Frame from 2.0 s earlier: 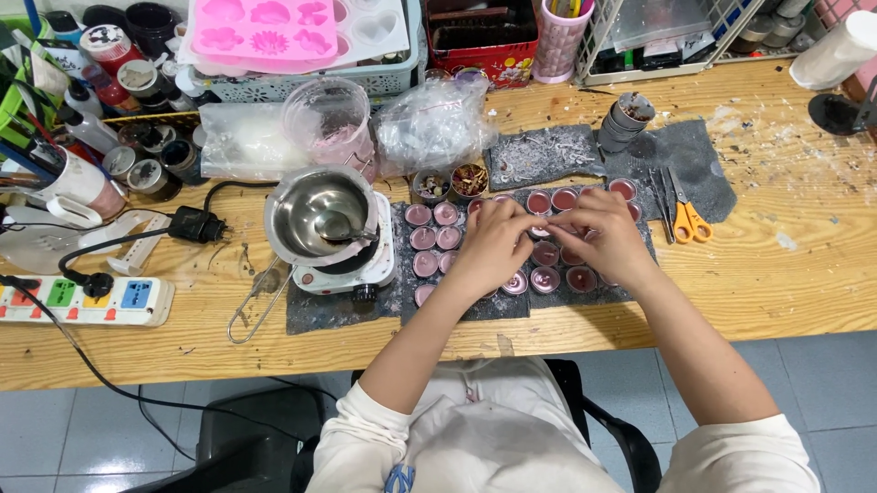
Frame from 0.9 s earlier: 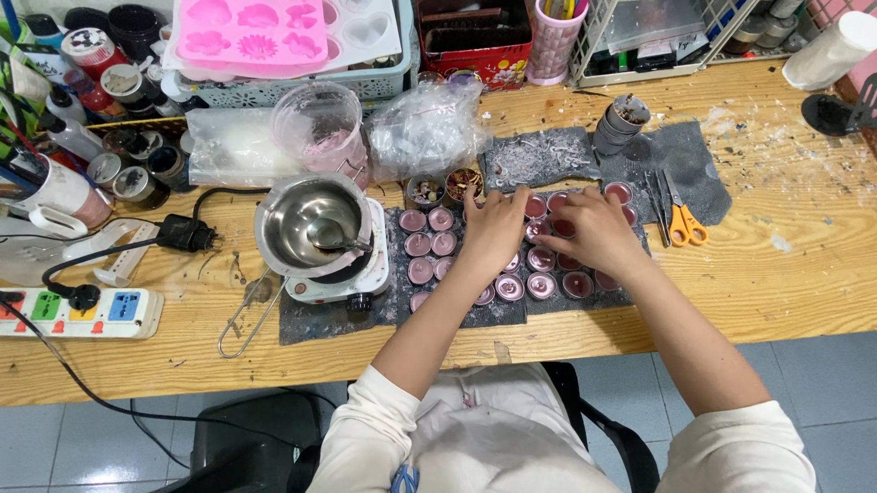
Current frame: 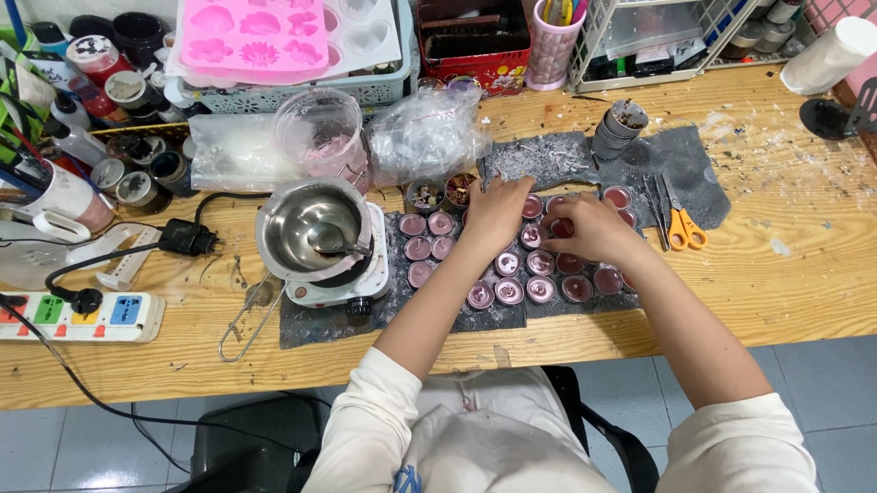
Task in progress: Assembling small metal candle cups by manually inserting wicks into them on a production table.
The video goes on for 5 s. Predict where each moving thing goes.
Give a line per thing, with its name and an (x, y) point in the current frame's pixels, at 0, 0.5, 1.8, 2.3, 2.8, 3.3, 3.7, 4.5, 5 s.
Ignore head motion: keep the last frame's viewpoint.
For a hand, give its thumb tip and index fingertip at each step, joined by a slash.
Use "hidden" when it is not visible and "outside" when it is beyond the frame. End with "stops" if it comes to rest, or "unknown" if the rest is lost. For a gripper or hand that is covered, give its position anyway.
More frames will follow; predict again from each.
small candle wick: hidden hidden hidden hidden hidden hidden (545, 135) (553, 162) (538, 228)
left hand: (511, 205)/(529, 181) (512, 195)/(523, 175) (529, 180)/(538, 163) (530, 178)/(538, 161) (525, 191)/(541, 167) (524, 187)/(540, 161) (525, 184)/(541, 161) (536, 179)/(536, 150) (532, 233)/(535, 217)
right hand: (546, 250)/(549, 225) (578, 168)/(574, 157) (561, 142)/(565, 137) (554, 138)/(557, 132) (555, 124)/(561, 124) (554, 144)/(546, 140) (555, 142)/(548, 136) (562, 170)/(561, 158) (538, 240)/(533, 228)

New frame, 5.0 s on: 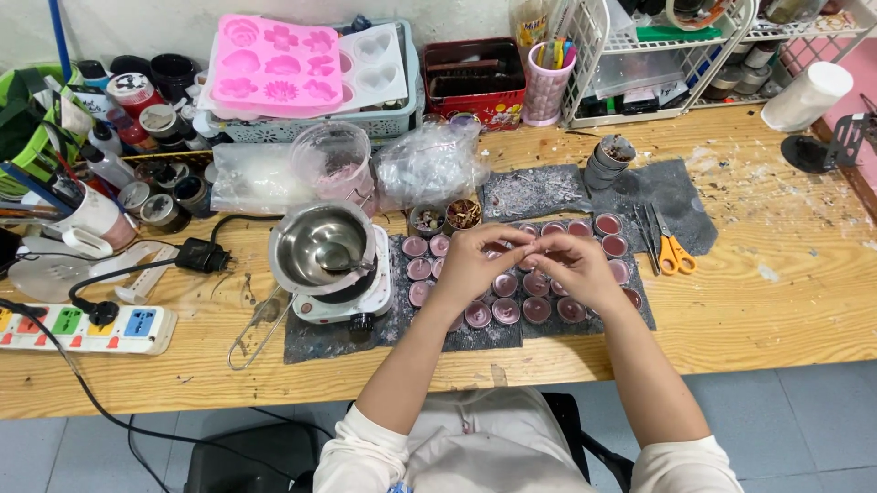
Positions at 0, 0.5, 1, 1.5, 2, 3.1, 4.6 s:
small candle wick: (534, 248) (527, 259) (527, 247) (539, 261) (545, 257) (525, 225) (525, 232)
left hand: (528, 251)/(530, 237) (521, 258)/(522, 243) (524, 263)/(524, 254) (536, 271)/(535, 258) (540, 275)/(536, 257) (511, 250)/(513, 227) (506, 205)/(506, 207)
right hand: (534, 260)/(530, 249) (531, 272)/(527, 259) (537, 268)/(532, 245) (545, 271)/(545, 256) (550, 267)/(553, 254) (533, 234)/(533, 225) (518, 172)/(520, 168)

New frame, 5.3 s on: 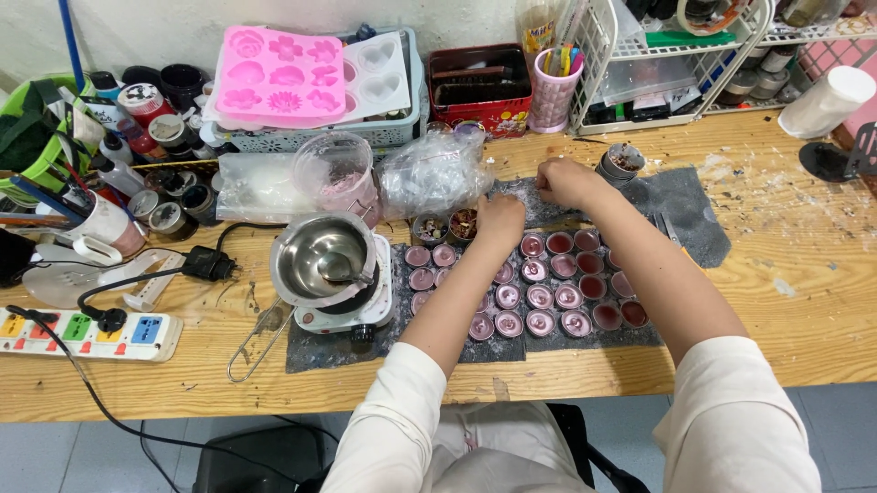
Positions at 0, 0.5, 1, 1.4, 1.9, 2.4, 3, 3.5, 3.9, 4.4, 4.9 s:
small candle wick: (539, 189) (545, 180) (573, 246) (567, 270) (561, 269) (560, 273) (566, 274) (563, 270) (571, 274) (570, 274) (555, 269)
left hand: (513, 215)/(513, 213) (512, 219)/(513, 214) (546, 252)/(556, 233) (551, 271)/(562, 249) (565, 284)/(564, 267) (567, 291)/(560, 270) (568, 294)/(561, 271) (566, 287)/(568, 266) (560, 284)/(565, 269) (551, 272)/(563, 257) (534, 279)/(544, 260)
right hand: (545, 196)/(544, 185) (548, 184)/(549, 176) (586, 262)/(584, 252) (583, 285)/(580, 272) (577, 279)/(577, 265) (577, 283)/(573, 269) (575, 283)/(574, 270) (582, 286)/(580, 270) (584, 288)/(585, 273) (582, 290)/(580, 273) (563, 279)/(571, 268)

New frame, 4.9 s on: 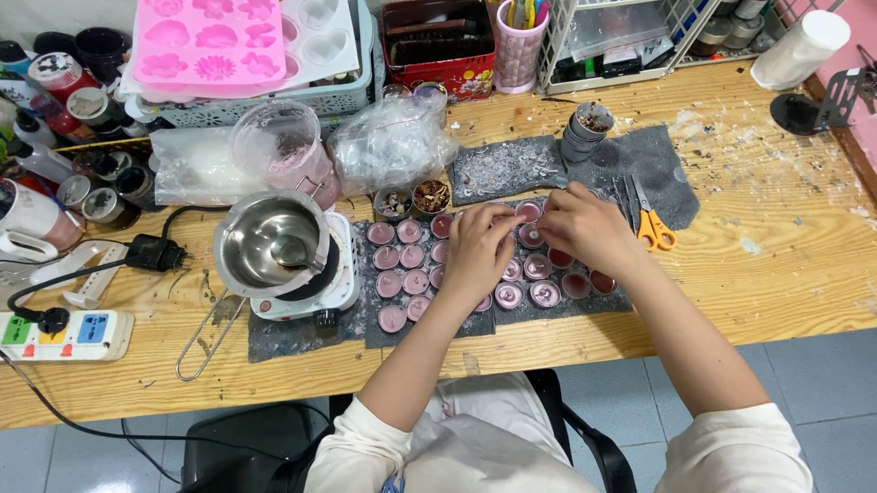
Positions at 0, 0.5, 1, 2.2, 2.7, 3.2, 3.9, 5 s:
left hand: (510, 238)/(520, 219) (514, 241)/(522, 220) (514, 241)/(523, 222) (513, 239)/(518, 221) (508, 234)/(513, 215) (509, 179)/(518, 164) (514, 180)/(524, 172) (488, 243)/(490, 219)
right hand: (540, 237)/(548, 226) (542, 237)/(546, 225) (541, 238)/(544, 228) (542, 229)/(530, 213) (546, 219)/(541, 206) (553, 156)/(539, 145) (552, 144)/(547, 137) (511, 237)/(509, 224)

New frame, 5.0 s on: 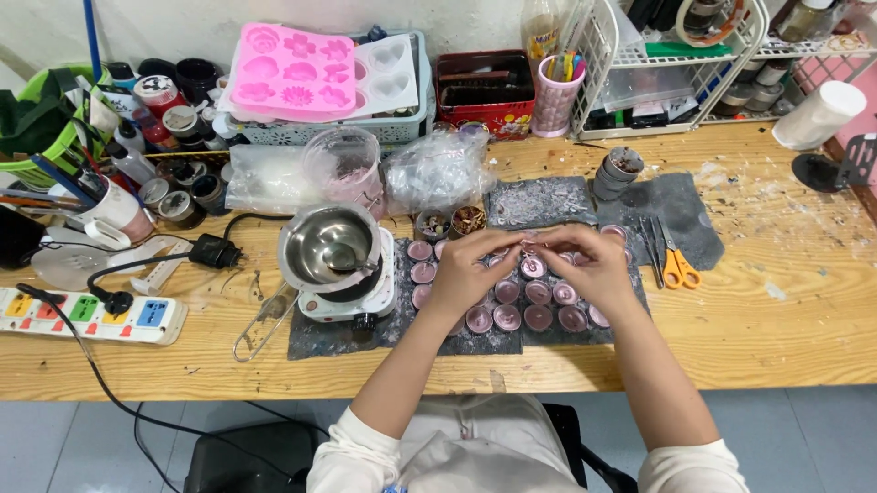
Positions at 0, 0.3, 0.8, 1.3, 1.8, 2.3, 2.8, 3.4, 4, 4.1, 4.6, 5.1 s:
small candle wick: (529, 240) (516, 246) (522, 251) (520, 251) (522, 253) (609, 251) (583, 267) stops
left hand: (518, 254)/(522, 233) (512, 256)/(512, 236) (515, 267)/(516, 247) (514, 264)/(516, 250) (518, 268)/(518, 247) (517, 270)/(519, 248) (560, 287)/(568, 264) (559, 287)/(565, 265) (559, 285)/(563, 261) (556, 281)/(558, 257) (533, 221)/(537, 212) (533, 218)/(546, 200)
right hand: (539, 252)/(539, 239) (527, 256)/(530, 247) (537, 260)/(553, 251) (531, 259)/(552, 260) (533, 261)/(553, 254) (618, 252)/(641, 254) (593, 275)/(604, 273) (587, 278)/(597, 272) (586, 273)/(590, 266) (594, 268)/(599, 260) (577, 197)/(576, 186) (574, 191)/(574, 187)

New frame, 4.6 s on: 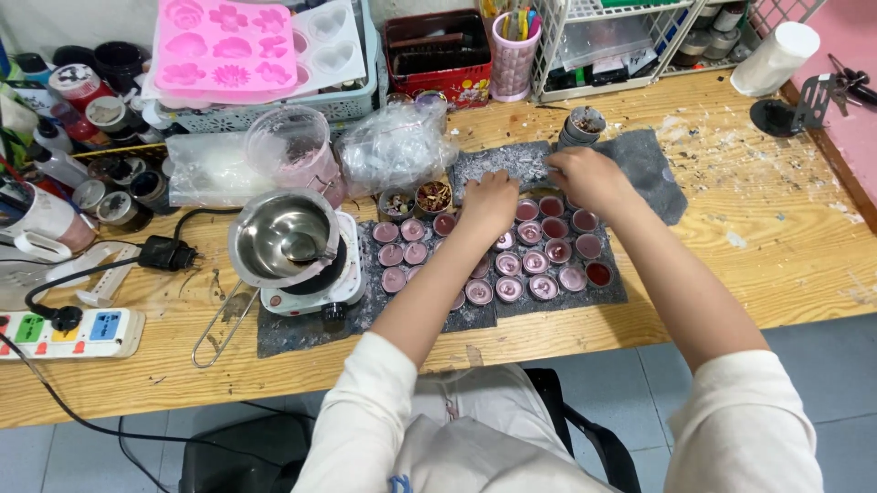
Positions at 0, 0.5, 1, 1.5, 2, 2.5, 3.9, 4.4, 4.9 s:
small candle wick: hidden hidden hidden (531, 150) (554, 214) (558, 273) (570, 281) stops
left hand: (507, 201)/(510, 191) (507, 198)/(519, 178) (513, 191)/(521, 181) (510, 203)/(524, 176) (547, 236)/(551, 210) (547, 284)/(556, 268) (551, 292)/(560, 272) (547, 288)/(553, 266) (525, 268)/(526, 248)
right hand: (550, 173)/(547, 162) (546, 166)/(546, 162) (544, 158)/(543, 156) (537, 148)/(542, 144) (560, 224)/(557, 217) (572, 282)/(571, 267) (578, 288)/(583, 278) (574, 289)/(580, 278) (591, 267)/(594, 258)

